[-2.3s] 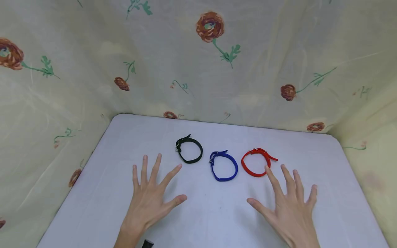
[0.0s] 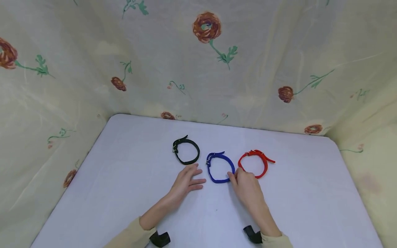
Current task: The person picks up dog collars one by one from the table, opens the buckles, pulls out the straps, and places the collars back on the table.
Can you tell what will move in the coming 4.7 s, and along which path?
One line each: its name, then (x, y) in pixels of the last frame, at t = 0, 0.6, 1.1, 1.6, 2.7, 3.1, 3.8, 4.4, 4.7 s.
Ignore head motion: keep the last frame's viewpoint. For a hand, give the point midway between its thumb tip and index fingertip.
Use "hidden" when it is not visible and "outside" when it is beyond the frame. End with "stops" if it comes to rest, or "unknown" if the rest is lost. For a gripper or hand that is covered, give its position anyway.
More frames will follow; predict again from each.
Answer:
blue dog collar: (220, 168) (216, 171) (212, 176) (208, 184) (204, 199) (207, 207) (208, 205) (210, 204) (212, 203)
left hand: (204, 163) (207, 166) (205, 170) (203, 179) (206, 189) (207, 191) (209, 190) (208, 188) (205, 187)
right hand: (236, 174) (233, 175) (231, 180) (228, 187) (219, 184) (210, 189) (210, 190) (213, 189) (215, 189)

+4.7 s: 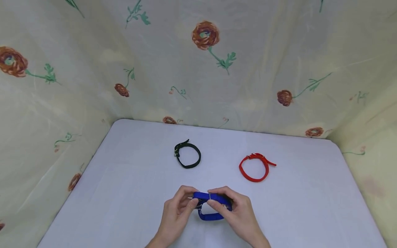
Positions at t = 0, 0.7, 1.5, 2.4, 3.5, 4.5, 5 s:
blue dog collar: (212, 205) (211, 206) (210, 206) (213, 207) (204, 207) (207, 208) (208, 208)
left hand: (206, 189) (211, 194) (211, 194) (207, 191) (210, 196) (219, 203) (219, 203)

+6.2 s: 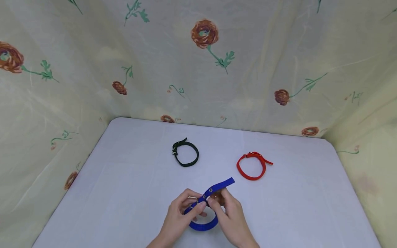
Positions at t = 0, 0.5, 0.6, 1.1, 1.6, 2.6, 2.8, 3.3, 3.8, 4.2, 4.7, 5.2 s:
blue dog collar: (203, 210) (204, 215) (204, 215) (201, 214) (202, 214) (204, 213) (204, 213) (204, 215) (203, 216) stops
left hand: (212, 193) (211, 191) (211, 191) (207, 190) (210, 193) (204, 201) (206, 200) (209, 199) (206, 200) (210, 199) (208, 198) (206, 199)
right hand: (215, 190) (212, 192) (213, 193) (207, 198) (210, 197) (217, 191) stops

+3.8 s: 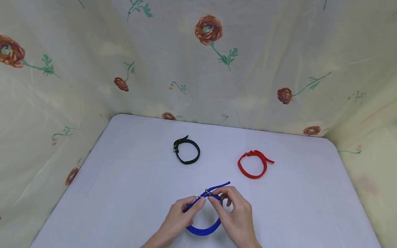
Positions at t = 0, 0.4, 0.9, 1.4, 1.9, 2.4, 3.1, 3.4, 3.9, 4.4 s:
blue dog collar: (205, 214) (206, 216) (205, 217) (204, 216) (202, 218) (203, 219) (203, 221) (204, 222) (210, 229) (211, 215)
left hand: (207, 198) (211, 197) (209, 196) (207, 197) (207, 194) (208, 197) (202, 196) (201, 198) (187, 186) (173, 175)
right hand: (219, 190) (216, 191) (216, 192) (218, 190) (215, 192) (215, 194) (216, 194) (218, 189) (235, 179) (256, 172)

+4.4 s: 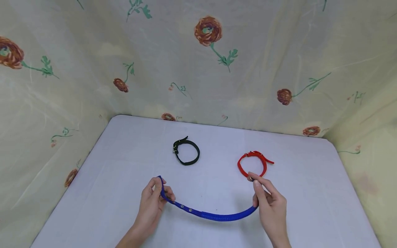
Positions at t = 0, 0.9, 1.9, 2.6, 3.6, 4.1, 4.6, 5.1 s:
blue dog collar: (211, 216) (219, 183) (219, 180) (218, 181) (214, 183) stops
left hand: (173, 176) (170, 169) (173, 168) (171, 168) (172, 163) (175, 154) (179, 144) (181, 140)
right hand: (256, 173) (277, 170) (272, 177) (272, 177) (274, 170) (270, 161) (246, 151) (218, 146)

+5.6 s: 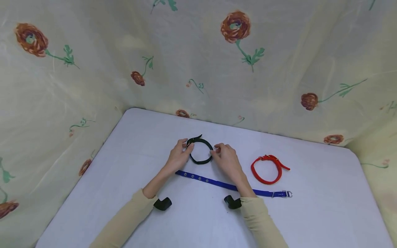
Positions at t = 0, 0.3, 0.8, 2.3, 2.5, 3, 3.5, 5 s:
dark green dog collar: (200, 150) (202, 151) (204, 151) (204, 184) (206, 188) (210, 195) (216, 203) (221, 204)
left hand: (198, 140) (199, 140) (201, 142) (197, 173) (199, 177) (208, 182) (216, 191) (218, 191)
right hand: (220, 147) (219, 148) (221, 148) (220, 179) (223, 183) (226, 189) (222, 190) (221, 190)

